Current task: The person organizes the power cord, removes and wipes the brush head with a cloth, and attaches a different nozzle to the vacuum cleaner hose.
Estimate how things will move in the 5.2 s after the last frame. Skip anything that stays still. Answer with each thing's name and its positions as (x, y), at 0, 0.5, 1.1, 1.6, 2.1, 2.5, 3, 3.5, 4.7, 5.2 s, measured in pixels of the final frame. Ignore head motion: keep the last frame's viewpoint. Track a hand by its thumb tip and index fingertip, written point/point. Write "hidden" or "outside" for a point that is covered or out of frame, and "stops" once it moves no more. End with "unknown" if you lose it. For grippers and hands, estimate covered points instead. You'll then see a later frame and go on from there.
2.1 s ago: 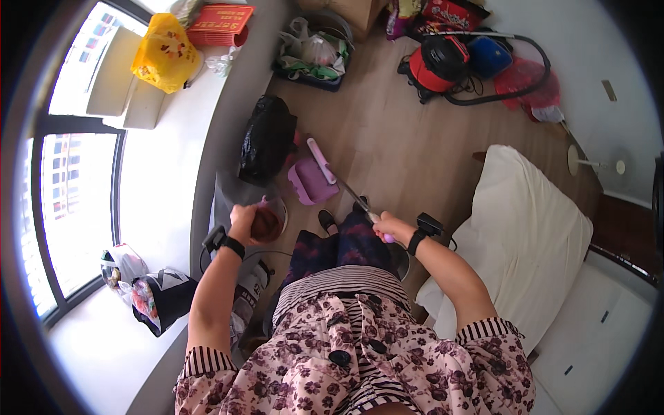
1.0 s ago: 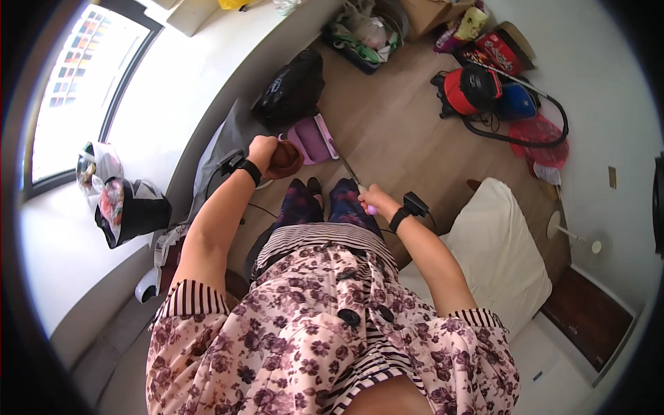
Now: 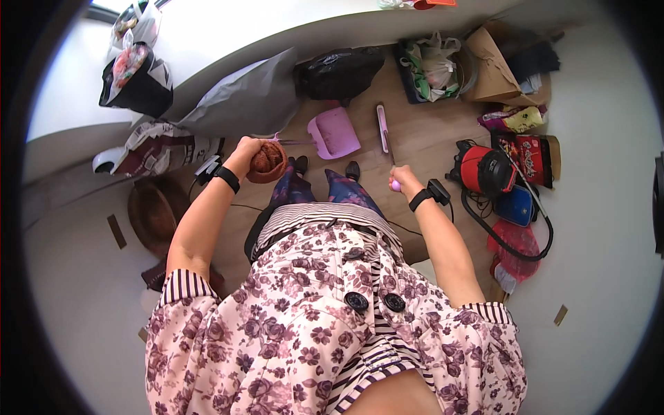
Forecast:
pink broom: (387, 143) (379, 132) (331, 107) (332, 89) (321, 82) stops
purple dustpan: (333, 134) (325, 120) (321, 104) (317, 92) (325, 100) (326, 89) stops
brown cloth: (267, 161) (279, 138) (262, 129) (259, 121) (266, 115) (270, 128) (365, 103) (495, 226) (512, 238) (511, 217)
left hand: (267, 138)/(271, 143) (281, 113)/(276, 119) (267, 100)/(263, 103) (275, 91)/(276, 87) (283, 81)/(272, 89) (303, 99)/(295, 109) (397, 74)/(394, 90) (515, 226)/(510, 220) (516, 121)/(513, 122) (536, 129)/(533, 129)
right hand: (392, 168)/(391, 170) (373, 161)/(370, 162) (289, 101)/(284, 107) (278, 81)/(279, 89) (371, 115)/(367, 119) (409, 202)/(407, 201) (434, 163)/(424, 163) (516, 236)/(510, 223) (522, 246)/(523, 246) (517, 216)/(512, 216)

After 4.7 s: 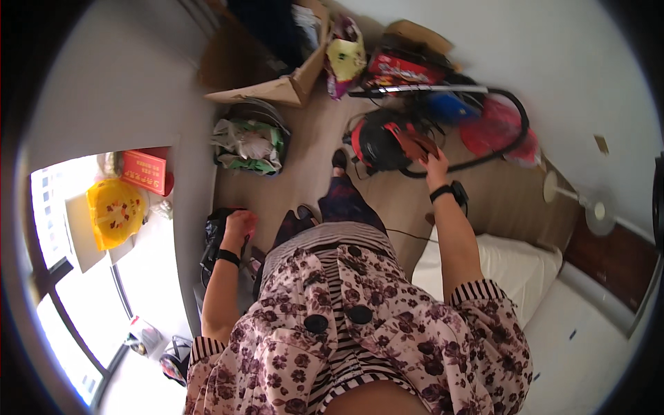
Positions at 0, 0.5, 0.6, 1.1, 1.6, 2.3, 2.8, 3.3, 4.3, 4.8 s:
brown cloth: (417, 144) (394, 123) (391, 119) stops
blue plastic bag: hidden hidden hidden hidden (268, 41) (272, 66) (248, 46) (232, 14) (346, 176) (343, 168)
left hand: (246, 207)/(250, 207) (244, 186)/(246, 188) (238, 181)/(241, 183) (219, 187)/(222, 188) (235, 193)/(237, 193) (236, 150)/(240, 152) (219, 115)/(223, 117) (193, 16)/(175, 18) (343, 178)/(342, 168) (319, 167)/(314, 158)
right hand: (428, 146)/(430, 136) (388, 131)/(391, 127) (388, 129)/(389, 126) (361, 90)/(361, 92) (278, 37)/(279, 38) (274, 57)/(278, 61) (265, 18)/(270, 16) outside (393, 199)/(394, 197) (398, 230)/(399, 230)

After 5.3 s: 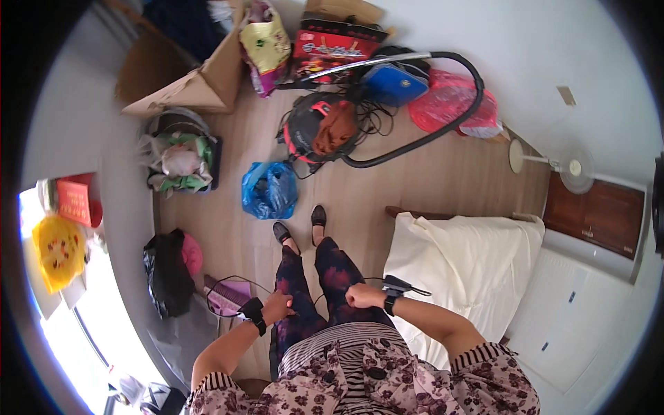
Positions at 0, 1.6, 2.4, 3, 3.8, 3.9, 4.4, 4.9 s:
chrome vacuum wand with hose and narrow black nozzle: (365, 63) (374, 43) (395, 36) (422, 40) (438, 135) (439, 142) (427, 176) (386, 190)
left hand: (295, 311)/(287, 304) (404, 257)/(408, 253) (402, 269)/(403, 259) (380, 280)/(381, 269) (347, 300)/(351, 286) (344, 299)/(347, 286) (347, 315)/(353, 302) (280, 240)/(260, 211)
right hand: (354, 296)/(356, 295) (412, 57)/(409, 52) (441, 96)/(441, 93) (468, 126)/(471, 123) (473, 183)/(478, 180) (474, 186)/(478, 184) (474, 200)/(480, 199) (429, 171)/(427, 162)

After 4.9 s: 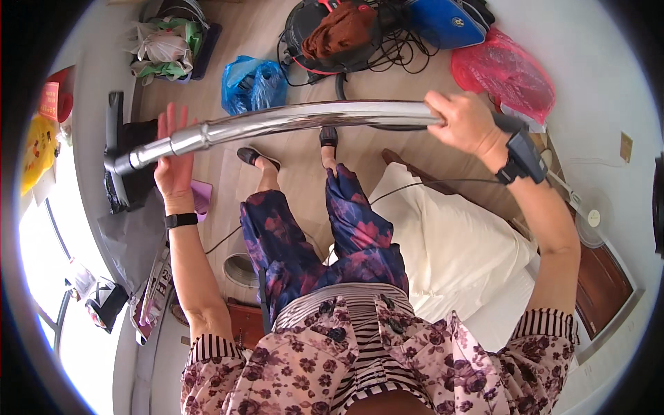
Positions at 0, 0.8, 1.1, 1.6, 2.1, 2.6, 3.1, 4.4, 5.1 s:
blue plastic bag: (254, 85) (254, 85) (254, 85) (254, 85) (254, 85) (254, 85) (254, 85) (264, 100) (263, 106)
chrome vacuum wand with hose and narrow black nozzle: (306, 114) (295, 109) (290, 99) (306, 101) (305, 111) (309, 114) (307, 113) (330, 125) (320, 126)
left hand: (164, 155)/(169, 109) (288, 104)/(286, 103) (289, 102)/(283, 94) (262, 153)/(262, 149) (279, 132)/(279, 128) (282, 133)/(286, 131) (280, 131)/(285, 130) (267, 119)/(267, 108) (252, 114)/(248, 100)
right hand: (434, 118)/(435, 103) (311, 117)/(301, 98) (296, 97)/(299, 92) (303, 107)/(306, 103) (317, 114)/(319, 111) (322, 116)/(321, 113) (319, 116)/(319, 113) (328, 134)/(327, 128) (316, 131)/(315, 125)

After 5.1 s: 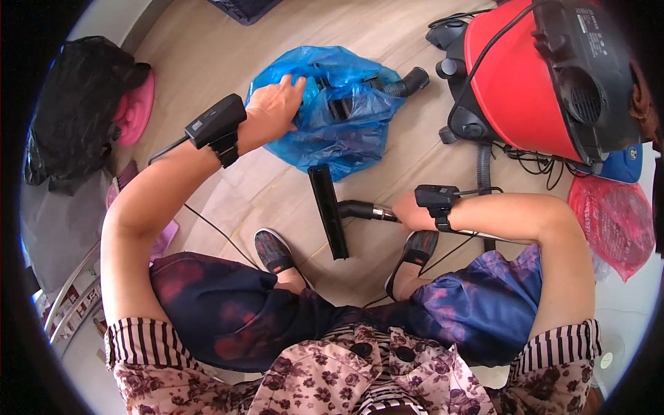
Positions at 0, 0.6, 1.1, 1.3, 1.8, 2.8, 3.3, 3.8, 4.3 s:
blue plastic bag: (328, 111) (326, 119) (327, 126) (321, 127) (326, 137) (321, 122) stops
small round black brush attachment: hidden (308, 111) (308, 111) (308, 111) (309, 109) (310, 105) (307, 98) (302, 98) (304, 84)
wide black floor brush head: (363, 99) (363, 99) (363, 99) (363, 99) (363, 99) (352, 124) (358, 111) (355, 114) (358, 118)
left hand: (295, 115)/(303, 78) (292, 146)/(310, 91) (287, 129)/(298, 93) (278, 135)/(286, 108) (279, 181)/(300, 180) (305, 115)/(302, 85) (299, 111)/(303, 82) (300, 118)/(304, 69) (295, 96)/(301, 54)
right hand: (403, 221)/(405, 208) (379, 179)/(364, 169) (370, 175)/(368, 174) (375, 162)/(370, 160) (363, 200)/(354, 191) (362, 106)/(348, 92) (370, 110)/(388, 80) (381, 131)/(393, 84) (368, 111)/(393, 90)

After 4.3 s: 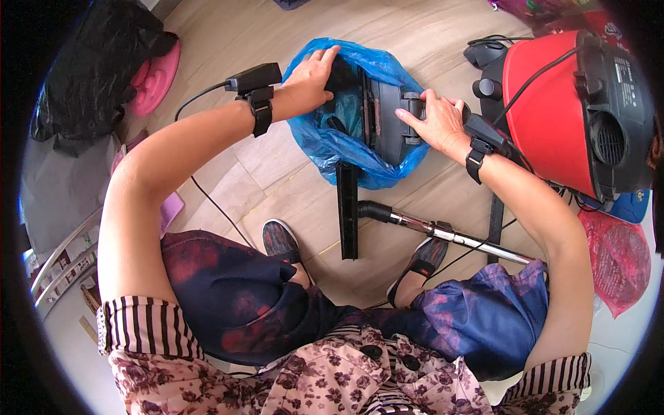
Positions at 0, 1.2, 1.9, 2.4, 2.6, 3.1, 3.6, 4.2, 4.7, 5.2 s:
wide black floor brush head: (388, 117) (393, 110) (417, 95) (409, 95) (402, 86) (397, 94) (419, 74) stops
left hand: (328, 85)/(341, 44) (388, 67)/(380, 64) (389, 124)/(394, 104) (390, 113)/(377, 84) (381, 103)/(378, 82) (376, 106)/(387, 86) (369, 117)/(379, 98) (360, 124)/(376, 101) (364, 94)/(373, 101) (360, 105)/(365, 95)
right hand: (399, 112)/(425, 95) (405, 102)/(410, 80) (445, 58)/(424, 67) (429, 59)/(438, 71) (432, 71)/(442, 75) (412, 101)/(418, 95) (434, 85)/(443, 88) (442, 81)/(446, 84) (437, 89)/(444, 85) (433, 93)/(441, 82)

